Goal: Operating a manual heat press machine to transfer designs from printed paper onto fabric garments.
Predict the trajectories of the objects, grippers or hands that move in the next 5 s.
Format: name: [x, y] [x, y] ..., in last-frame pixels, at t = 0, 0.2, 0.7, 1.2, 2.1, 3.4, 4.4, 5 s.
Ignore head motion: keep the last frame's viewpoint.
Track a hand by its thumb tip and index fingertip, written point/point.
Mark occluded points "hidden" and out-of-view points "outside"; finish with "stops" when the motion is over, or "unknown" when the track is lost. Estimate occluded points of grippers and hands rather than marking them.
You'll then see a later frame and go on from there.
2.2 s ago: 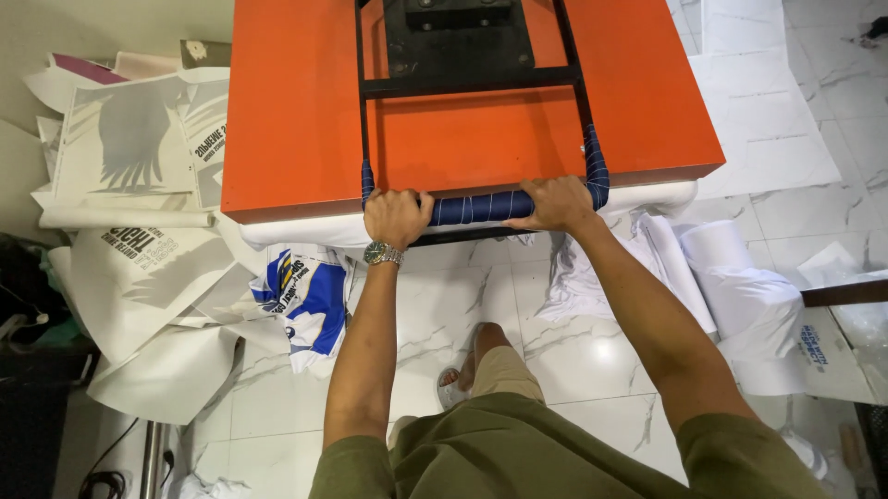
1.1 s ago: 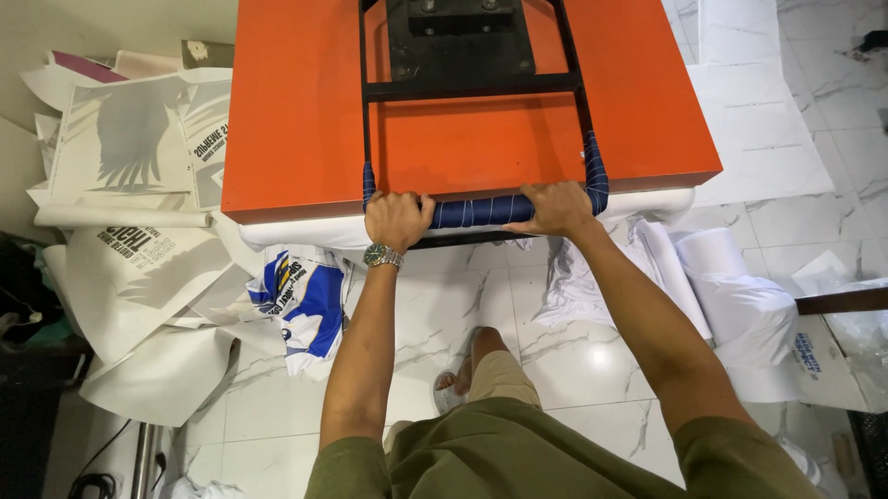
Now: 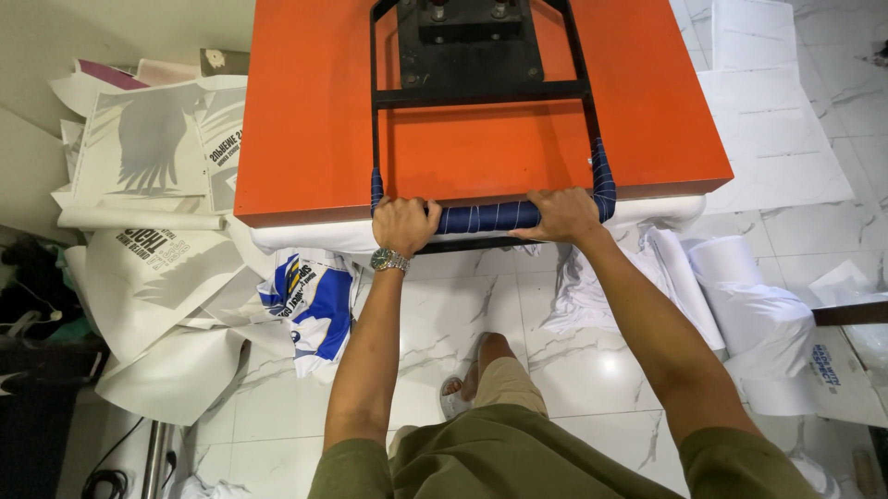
orange heat press lid with black handle: [477, 86] [480, 85] [476, 64] [486, 54] [488, 50] [480, 37] stops
left hand: [433, 203]/[420, 215] [433, 202]/[421, 216] [431, 200]/[417, 215] [432, 200]/[420, 210] [445, 199]/[449, 185] [446, 191]/[432, 201] stops

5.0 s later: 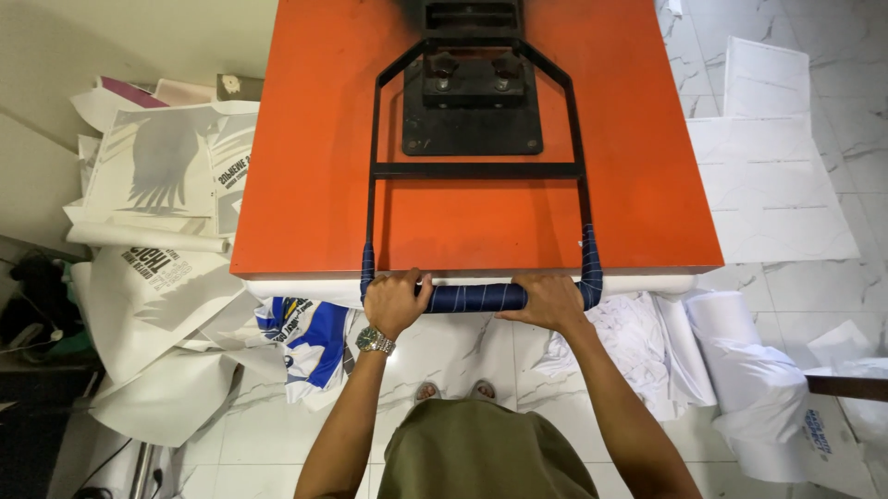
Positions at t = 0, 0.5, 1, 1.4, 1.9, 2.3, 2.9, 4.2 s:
orange heat press lid with black handle: [475, 132] [472, 132] [474, 136] [479, 129] [473, 123] [472, 123] [472, 119] [484, 166]
left hand: [430, 277]/[417, 284] [430, 276]/[418, 282] [429, 276]/[417, 282] [443, 280]/[416, 296] [442, 272]/[416, 291] [439, 275]/[418, 282] [458, 310]/[454, 319] [435, 410]/[433, 374]
right hand: [499, 317]/[514, 288] [501, 316]/[515, 287] [502, 318]/[514, 287] [498, 319]/[520, 291] [494, 315]/[526, 293] [508, 310]/[527, 291] [511, 307]/[547, 276] [466, 405]/[465, 373]

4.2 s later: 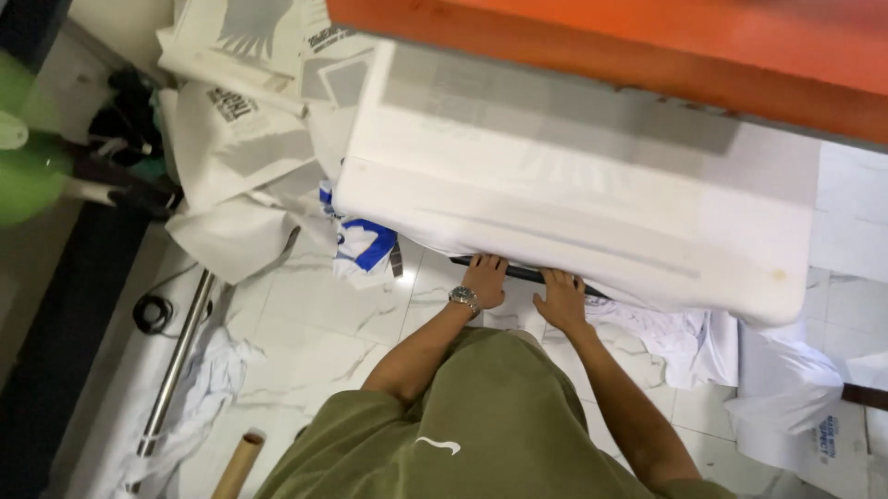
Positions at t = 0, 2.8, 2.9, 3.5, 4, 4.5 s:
padded sliding press tray: [576, 180] [556, 272] stops
long white fabric with blue and yellow prints: [597, 187] [597, 187] [597, 187] [535, 235] [486, 230] [378, 199]
left hand: [504, 292]/[508, 260] [268, 56]/[240, 28] [277, 98]/[254, 79] [303, 269]/[303, 267] [273, 276]/[281, 266] [234, 265]/[240, 250]
right hand: [534, 296]/[539, 268] [467, 394]/[476, 395] [479, 383]/[485, 380] [407, 217]/[412, 218] [346, 77]/[353, 80] [264, 66]/[259, 42]

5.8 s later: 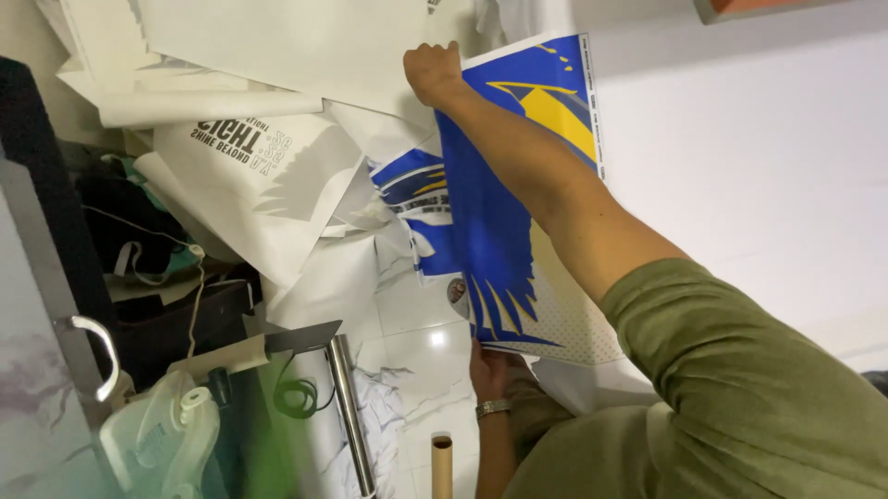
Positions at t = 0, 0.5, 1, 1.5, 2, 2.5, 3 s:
long white fabric with blue and yellow prints: [520, 215] [493, 220] [514, 227] outside outside outside outside
left hand: [474, 336]/[481, 324] [443, 340]/[447, 329] [568, 312]/[538, 283] [626, 300]/[603, 278] outside outside [825, 342]/[812, 319]
right hand: [429, 77]/[418, 76] [395, 79]/[381, 78] [491, 130]/[495, 95] [617, 224]/[606, 202] outside outside outside

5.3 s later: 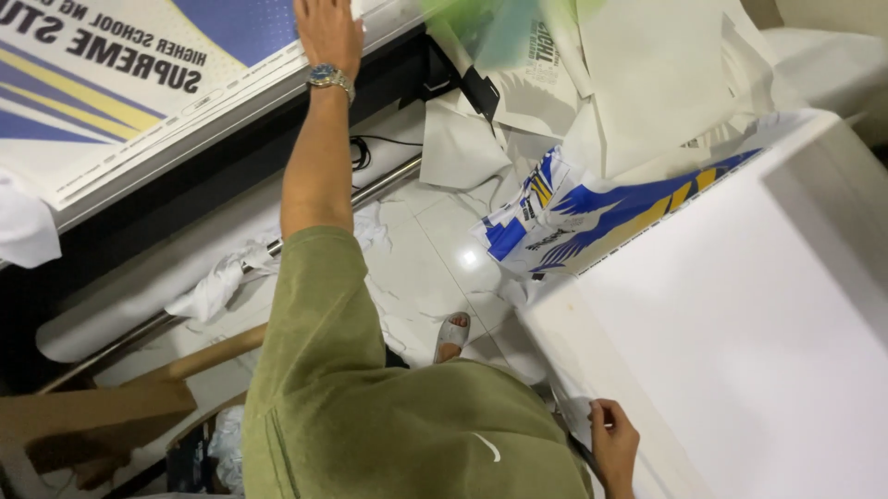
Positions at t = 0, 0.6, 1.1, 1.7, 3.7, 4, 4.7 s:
transfer paper with Supreme Student Government design: [139, 69] [80, 74] [64, 121] [342, 288] outside outside [663, 370]
left hand: [363, 16]/outside [285, 19]/[285, 25] [333, 199]/[320, 200] [390, 100]/[407, 93] outside [754, 442]/[777, 448] [508, 377]/[553, 374]
right hand: [597, 405]/[590, 407] [532, 294]/[527, 295] [336, 170]/[330, 169] [603, 425]/[593, 413] unknown

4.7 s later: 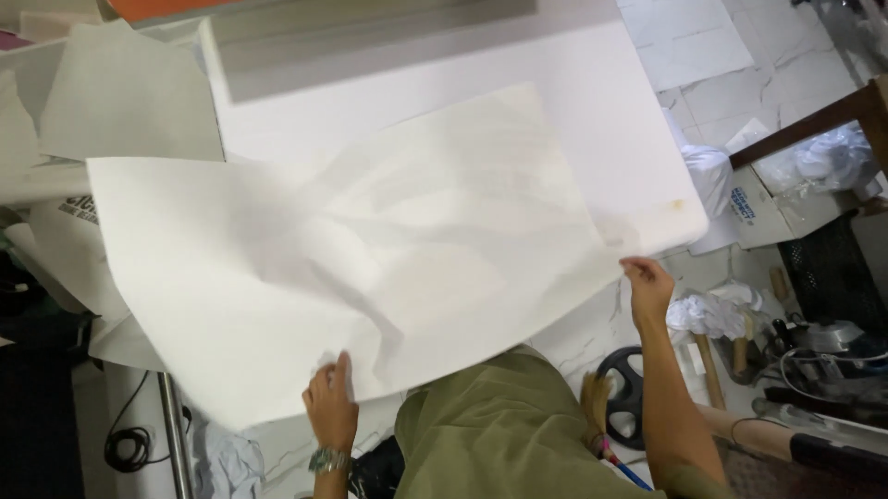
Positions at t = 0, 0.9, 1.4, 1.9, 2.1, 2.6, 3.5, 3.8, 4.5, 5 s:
transfer paper with Supreme Student Government design: [361, 256] [442, 162] [436, 159] [418, 152] [416, 157] [419, 156] [432, 193] [438, 203] [435, 210] [431, 195]
left hand: [336, 397]/[343, 354] [385, 296]/[366, 260] [360, 222]/[347, 200] [308, 222]/[268, 216] [289, 229]/[248, 228] [287, 230]/[248, 229] [311, 226]/[315, 225] [439, 254]/[447, 247] [340, 274]/[343, 263] [291, 284]/[248, 283]
right hand: [629, 265]/[629, 261] [658, 198]/[660, 187] [645, 220]/[653, 204] [619, 193]/[608, 181] [618, 191]/[602, 180] [610, 199]/[603, 190] [573, 202]/[564, 194] [468, 251]/[461, 246] [606, 212]/[605, 206] [610, 211]/[605, 199]

